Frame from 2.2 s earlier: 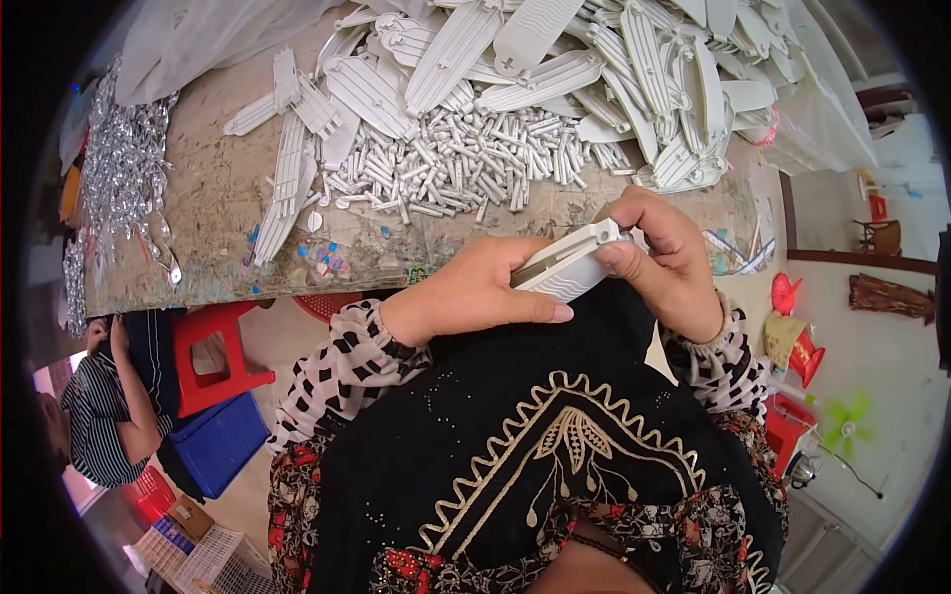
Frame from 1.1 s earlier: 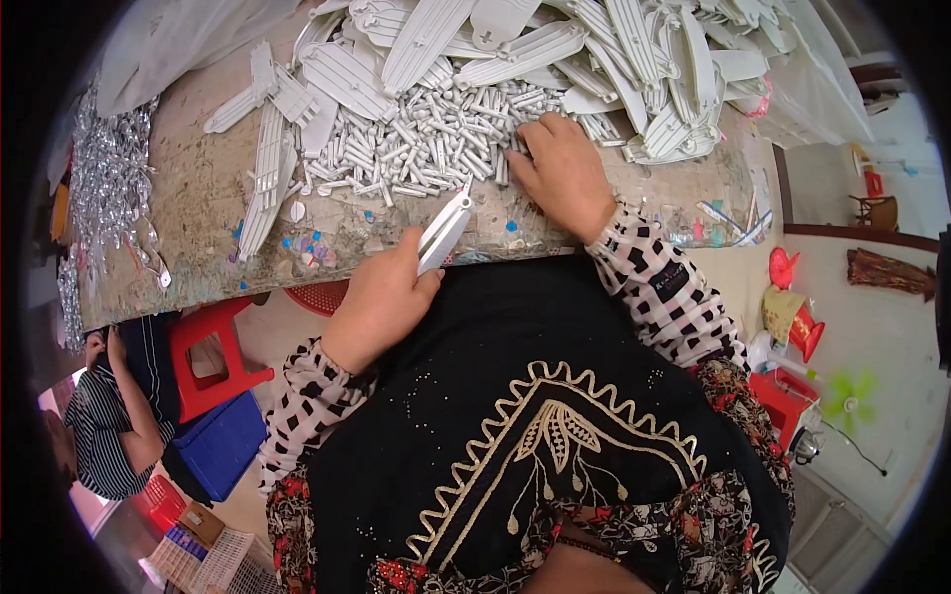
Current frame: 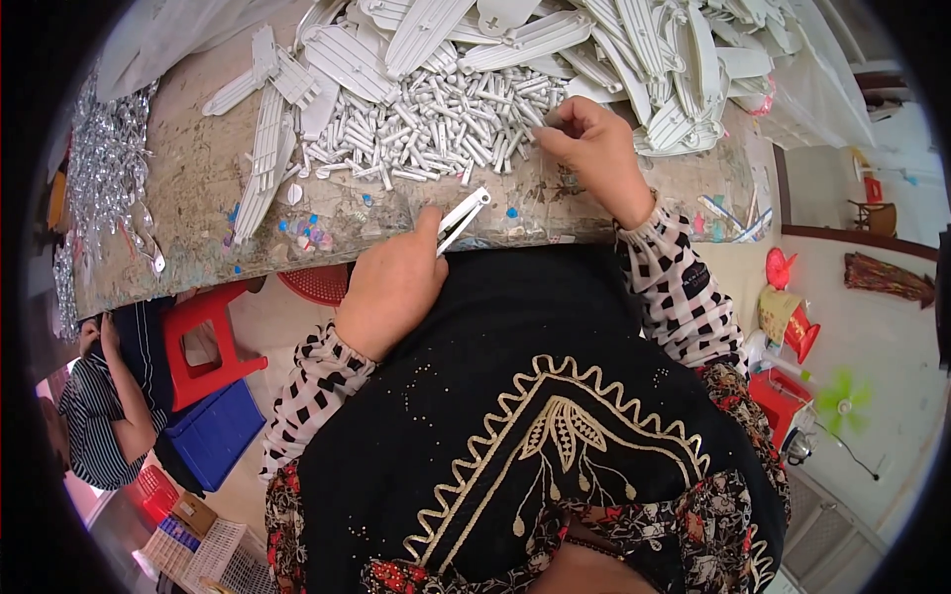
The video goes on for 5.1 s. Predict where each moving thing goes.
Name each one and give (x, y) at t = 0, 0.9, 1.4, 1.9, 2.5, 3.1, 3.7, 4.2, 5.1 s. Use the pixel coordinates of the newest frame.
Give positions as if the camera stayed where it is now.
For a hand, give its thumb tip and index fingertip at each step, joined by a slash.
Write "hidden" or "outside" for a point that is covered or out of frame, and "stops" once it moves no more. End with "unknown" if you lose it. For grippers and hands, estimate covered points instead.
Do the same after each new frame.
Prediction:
white hinged plastic pedal assembly: (461, 220) (465, 214) (456, 219) (450, 232) (387, 170) (485, 130) (852, 258) (749, 195) (556, 187)
small white plastic pin: (535, 131) (493, 189) hidden hidden (327, 91) hidden hidden hidden hidden
left hand: (431, 258)/(427, 229) (431, 244)/(438, 208) (428, 248)/(435, 209) (431, 250)/(439, 207) (414, 171)/(401, 139) (500, 130)/(497, 88) (461, 210)/(475, 190) (457, 208)/(473, 191) (448, 90)/(535, 72)
right hand: (540, 132)/(548, 125) (512, 202)/(508, 189) (478, 186)/(477, 171) (402, 166)/(428, 164) (479, 130)/(473, 123) (521, 211)/(508, 200) (782, 256)/(780, 251) (768, 240)/(763, 241) (619, 257)/(569, 251)

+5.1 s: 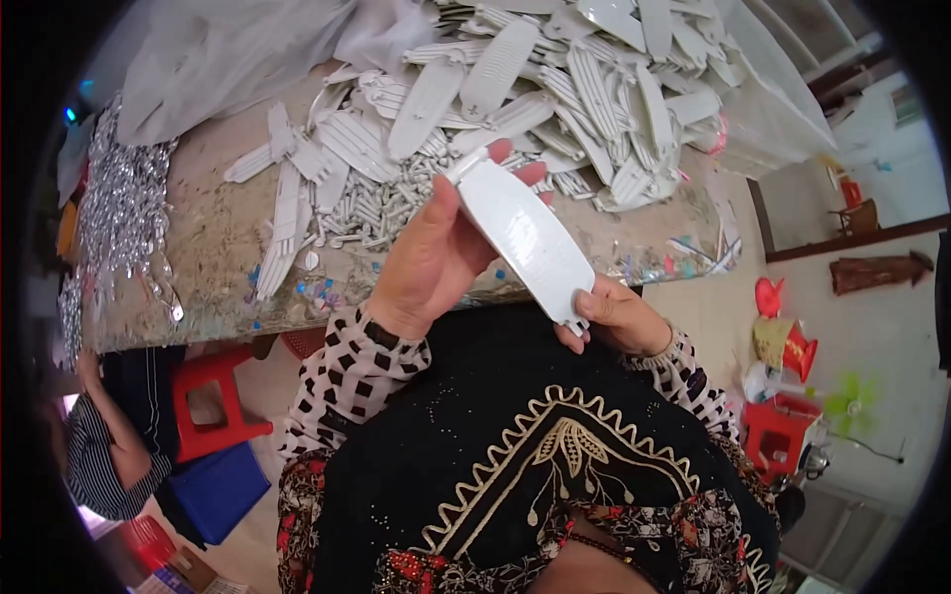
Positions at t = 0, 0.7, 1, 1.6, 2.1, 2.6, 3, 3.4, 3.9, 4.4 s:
white hinged plastic pedal assembly: (526, 241) (514, 253) (523, 243) (551, 221) (582, 237) (766, 224) (786, 206) (773, 197) (760, 192) (625, 216)
left hand: (438, 172)/(503, 151) (386, 205)/(532, 173) (435, 182)/(530, 165) (475, 217)/(516, 181) (518, 237)/(542, 202) (487, 272)/(496, 266) stops
right hand: (584, 291)/(545, 295) (555, 317)/(550, 287) (559, 309)/(551, 293) (612, 269)/(572, 280) (631, 295)/(600, 281) (743, 268)/(743, 269) (761, 254)/(760, 254) (733, 254)/(733, 249) (733, 255)/(738, 256) (650, 280)/(620, 267)

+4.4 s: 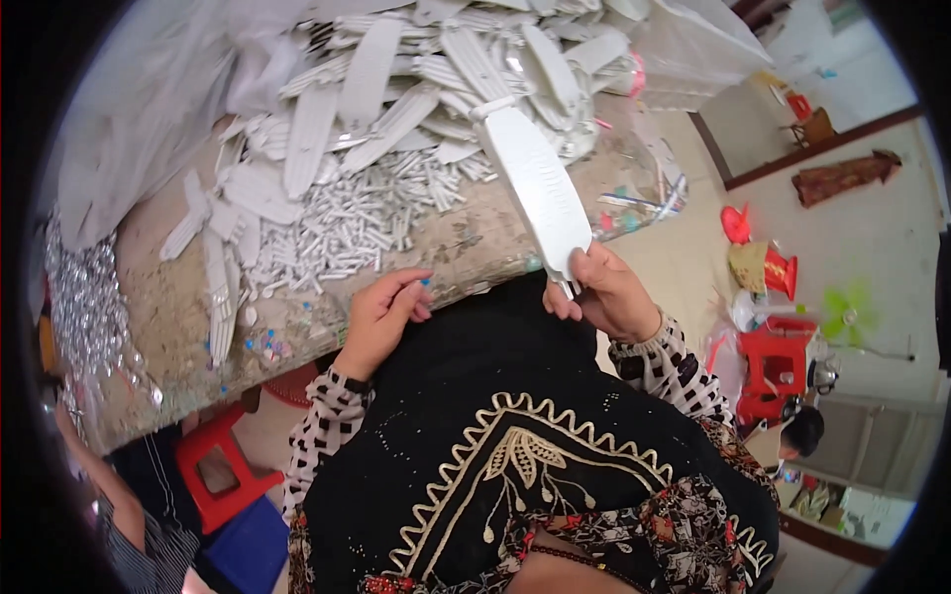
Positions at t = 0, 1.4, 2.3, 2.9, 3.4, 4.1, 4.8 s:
white hinged plastic pedal assembly: (535, 190) (490, 203) (606, 58) hidden hidden hidden hidden
white pronged plastic base piece: (215, 273) (215, 273) (215, 273) (215, 273) (215, 273) (190, 301) (366, 254)
left hand: (413, 284)/(425, 272) (422, 285)/(433, 274) (415, 283)/(428, 272) (412, 276)/(422, 269) (238, 296)/(226, 288) (205, 342)/(177, 335) (315, 328)/(345, 301)
right hand: (577, 252)/(544, 245) (544, 284)/(541, 250) (672, 92)/(643, 99) (422, 284)/(398, 276) (467, 257)/(450, 250) (430, 281)/(418, 273) (360, 266)/(351, 268)

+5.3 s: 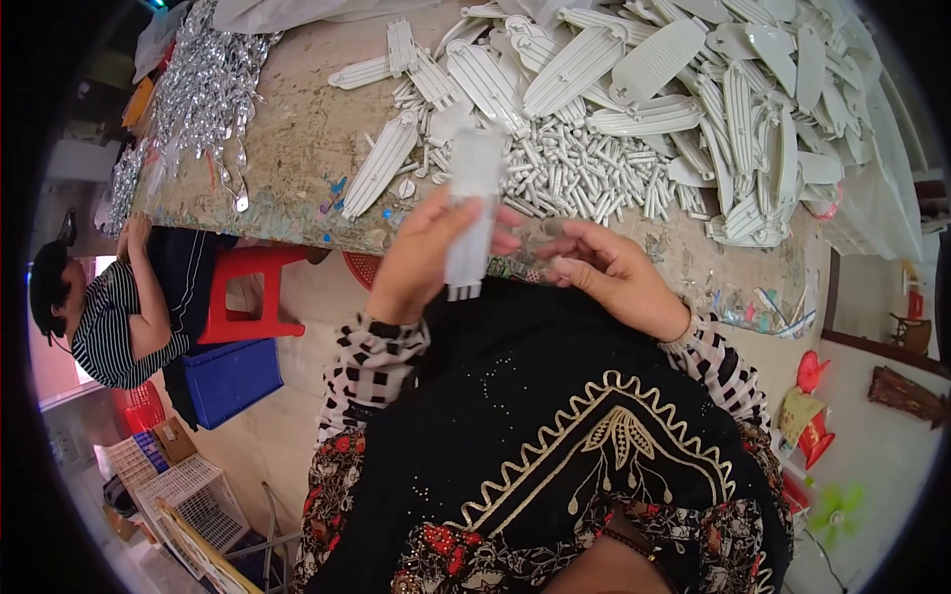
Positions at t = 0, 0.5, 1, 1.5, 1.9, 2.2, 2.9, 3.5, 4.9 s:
white pronged plastic base piece: (473, 212) (330, 183) (319, 209) (488, 241) (486, 211) (537, 218) (530, 224) (515, 224) (400, 267)
white ribbed oval plastic plate: (380, 166) (380, 166) (416, 166) (556, 245) (595, 195) (591, 194) (582, 201) (562, 205) (395, 264)
left hand: (487, 209)/(503, 186) (360, 203)/(331, 196) (366, 212)/(340, 193) (508, 244)/(516, 220) (441, 151)/(515, 139) (509, 182)/(531, 144) (532, 208)/(525, 145) (516, 196)/(521, 150) (421, 266)/(417, 253)
right hand: (564, 262)/(546, 230) (555, 282)/(541, 267) (576, 267)/(572, 234) (592, 269)/(564, 251) (601, 245)/(618, 173) (589, 256)/(601, 178) (578, 263)/(577, 184) (534, 278)/(555, 177) (404, 173)/(408, 165)

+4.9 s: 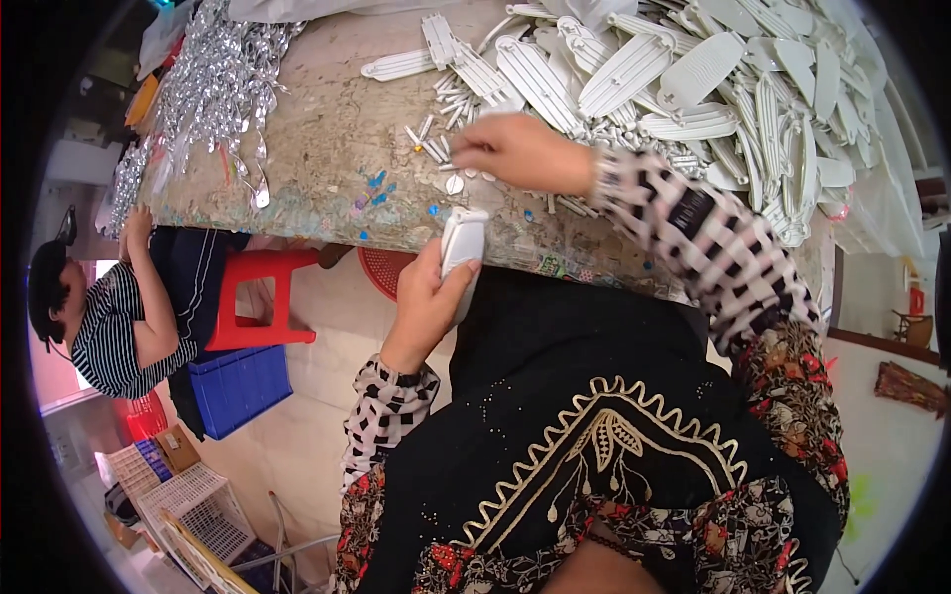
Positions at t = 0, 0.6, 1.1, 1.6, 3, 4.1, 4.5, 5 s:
white pronged plastic base piece: (450, 264) (448, 240) (480, 237) hidden (541, 249) (818, 289) (814, 285) (866, 292)
white ribbed oval plastic plate: (465, 258) (460, 243) (490, 241) hidden (539, 232) (811, 286) (808, 282) (864, 289)
small white plastic pin: hidden (416, 109) (506, 211) hidden (487, 146) hidden hidden hidden
left hand: (473, 264)/(465, 250) (456, 262)/(438, 256) (478, 263)/(460, 246) (483, 263)/(469, 243) (549, 206)/(548, 184) (640, 244)/(642, 236) (642, 253)/(644, 242) (642, 259)/(644, 248)
right hand: (460, 165)/(460, 159) (422, 120)/(433, 115) (516, 210)/(512, 199) (507, 240)/(503, 228) (580, 245)/(555, 217) (821, 322)/(834, 317) (816, 323)/(829, 311) (815, 317)/(826, 308)

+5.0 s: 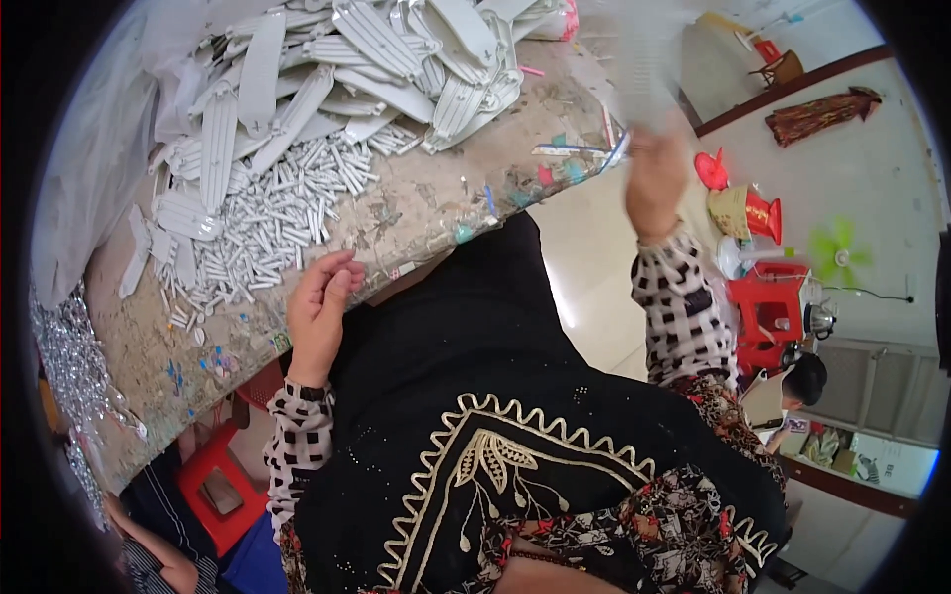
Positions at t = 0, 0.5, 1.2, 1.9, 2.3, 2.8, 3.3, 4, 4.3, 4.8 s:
white pronged plastic base piece: (651, 67) (561, 94) (451, 188) (501, 102) (717, 83) (673, 75) (687, 50) hidden hidden hidden
white ribbed oval plastic plate: (645, 67) (556, 94) (472, 165) (497, 102) (713, 80) (659, 74) (681, 50) hidden hidden hidden
left hand: (341, 272)/(349, 255) (346, 273)/(353, 254) (353, 276)/(358, 256) (348, 282)/(354, 263) (350, 281)/(355, 265) (349, 283)/(354, 269) (350, 281)/(355, 264) (353, 280)/(358, 262) (360, 290)/(360, 267) (258, 338)/(261, 322)
right hand: (607, 144)/(618, 123) (593, 147)/(584, 132) (548, 224)/(486, 212) (574, 161)/(558, 136) (697, 149)/(701, 140) (659, 138)/(672, 132) (664, 128)/(671, 114) outside (346, 372)/(287, 325) (337, 315)/(321, 302)

